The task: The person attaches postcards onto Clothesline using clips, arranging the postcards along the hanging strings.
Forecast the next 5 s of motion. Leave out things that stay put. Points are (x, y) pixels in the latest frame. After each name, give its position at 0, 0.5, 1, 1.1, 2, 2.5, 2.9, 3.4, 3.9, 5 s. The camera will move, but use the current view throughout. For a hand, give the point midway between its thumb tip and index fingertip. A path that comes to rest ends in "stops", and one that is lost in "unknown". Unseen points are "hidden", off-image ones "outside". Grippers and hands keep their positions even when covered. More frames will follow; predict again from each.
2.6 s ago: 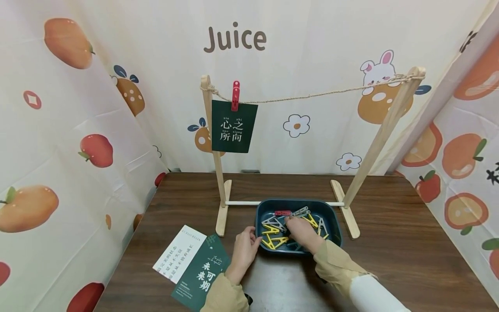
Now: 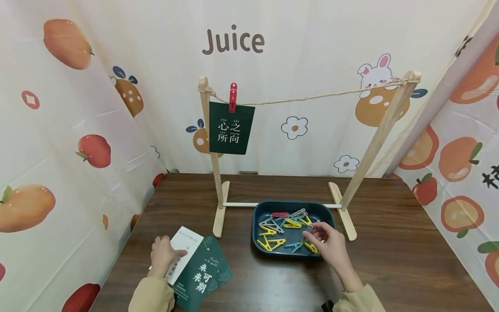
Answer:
white postcard with text: (180, 252) (180, 252) (181, 252) (181, 251) (179, 252) (176, 251) (182, 245) (202, 235) (223, 231) (251, 211)
gray clothespin: (310, 229) (313, 231) (313, 232) (314, 231) (315, 230) (316, 226) (314, 223) (315, 215) (311, 206) (310, 177)
left hand: (174, 250) (174, 251) (174, 251) (174, 251) (167, 251) (165, 244) (173, 240) (192, 233) (212, 231) (240, 211)
right hand: (308, 232) (311, 235) (311, 236) (311, 236) (314, 234) (316, 228) (316, 224) (318, 216) (317, 204) (316, 173)

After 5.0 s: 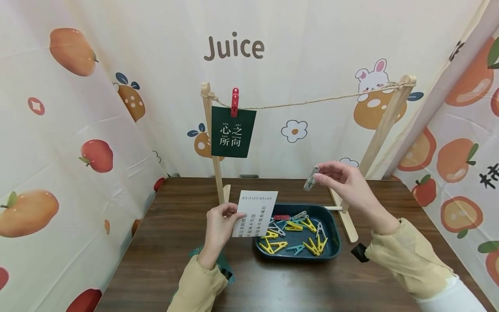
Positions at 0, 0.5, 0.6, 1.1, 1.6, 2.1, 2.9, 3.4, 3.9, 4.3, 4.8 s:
white postcard with text: (253, 213) (260, 202) (261, 201) (264, 190) (270, 177) (273, 166) (275, 151) (279, 145) (280, 141) (280, 137) (280, 136)
gray clothespin: (311, 179) (310, 163) (310, 161) (306, 148) (304, 132) (300, 123) (296, 107) (295, 98) (291, 91) (286, 91) (281, 91)
left hand: (242, 214) (248, 202) (248, 200) (252, 189) (257, 177) (260, 167) (261, 152) (264, 145) (265, 141) (266, 138) (265, 137)
right hand: (317, 174) (316, 158) (315, 156) (312, 141) (308, 125) (304, 115) (299, 99) (297, 89) (294, 79) (288, 77) (283, 77)

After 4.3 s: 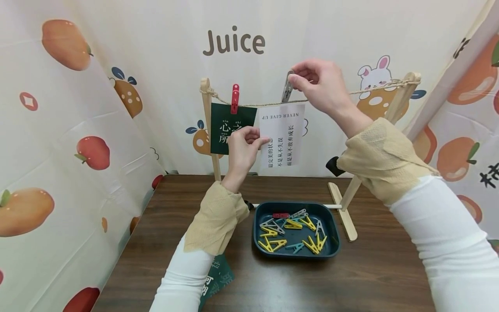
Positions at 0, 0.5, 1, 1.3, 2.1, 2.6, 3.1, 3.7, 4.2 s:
gray clothespin: (288, 88) (283, 88) (282, 92) (282, 97) (281, 100) (280, 102) (281, 104) stops
left hand: (266, 136) (266, 135) (265, 134) (265, 135) (264, 135) (264, 134) (264, 135) (261, 138) (256, 150)
right hand: (291, 74) (285, 73) (282, 77) (281, 82) (279, 87) (279, 88) (279, 91) (281, 94) (288, 93)

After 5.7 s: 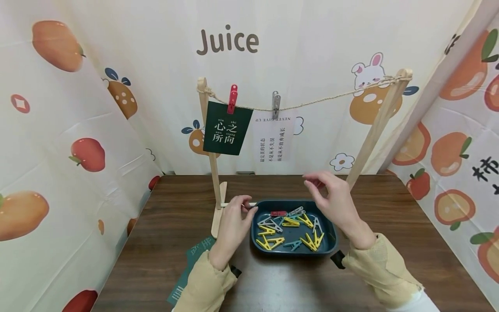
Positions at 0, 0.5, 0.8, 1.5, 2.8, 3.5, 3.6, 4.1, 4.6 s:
dark green postcard reading 未来可期: (187, 280) (187, 280) (187, 280) (187, 280) (187, 280) (187, 280) (187, 280) (187, 280) (203, 276)
yellow clothespin: (308, 243) (308, 243) (308, 243) (308, 243) hidden hidden hidden hidden (313, 227)
left hand: (254, 205) (254, 217) (254, 226) (254, 237) (254, 238) (244, 240) (241, 241) (220, 248) (199, 263)
right hand: (307, 182) (305, 203) (300, 212) (304, 229) (305, 242) (301, 238) (301, 238) (307, 238) (310, 235)

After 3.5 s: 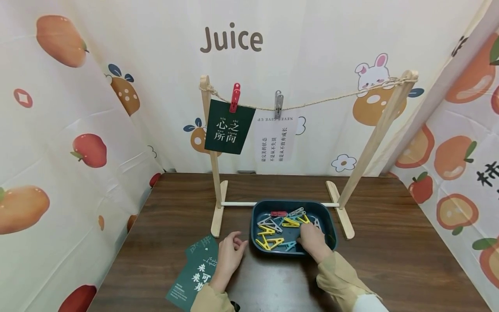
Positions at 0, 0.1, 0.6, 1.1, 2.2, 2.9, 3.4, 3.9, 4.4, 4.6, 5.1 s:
dark green postcard reading 未来可期: (197, 275) (197, 275) (197, 275) (200, 277) (200, 275) (200, 276) (202, 276) (207, 274) (215, 269) (222, 262) (236, 246)
yellow clothespin: hidden hidden hidden (313, 229) (313, 233) (315, 233) (316, 233) (319, 228) (327, 222) (329, 220) (335, 208)
left hand: (243, 240) (240, 240) (219, 247) (198, 261) (192, 271) (190, 269) (190, 266) (196, 264) (205, 257) (210, 252) (222, 239)
right hand: (301, 239) (301, 239) (307, 239) (310, 236) (313, 230) (316, 231) (318, 229) (323, 224) (331, 219) (333, 217) (338, 205)

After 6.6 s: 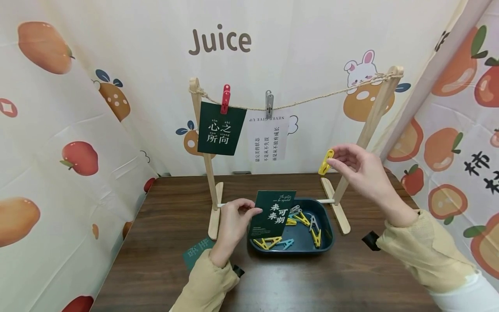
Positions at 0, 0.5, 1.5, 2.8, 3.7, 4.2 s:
dark green postcard reading 未来可期: (272, 214) (284, 202) (300, 174) (314, 149) (316, 134) (316, 131)
yellow clothespin: (326, 162) (326, 148) (327, 115) (329, 85) (321, 79) (320, 79)
left hand: (259, 210) (272, 198) (287, 171) (299, 145) (301, 131) (302, 129)
right hand: (331, 158) (332, 142) (333, 106) (333, 75) (324, 67) (322, 66)

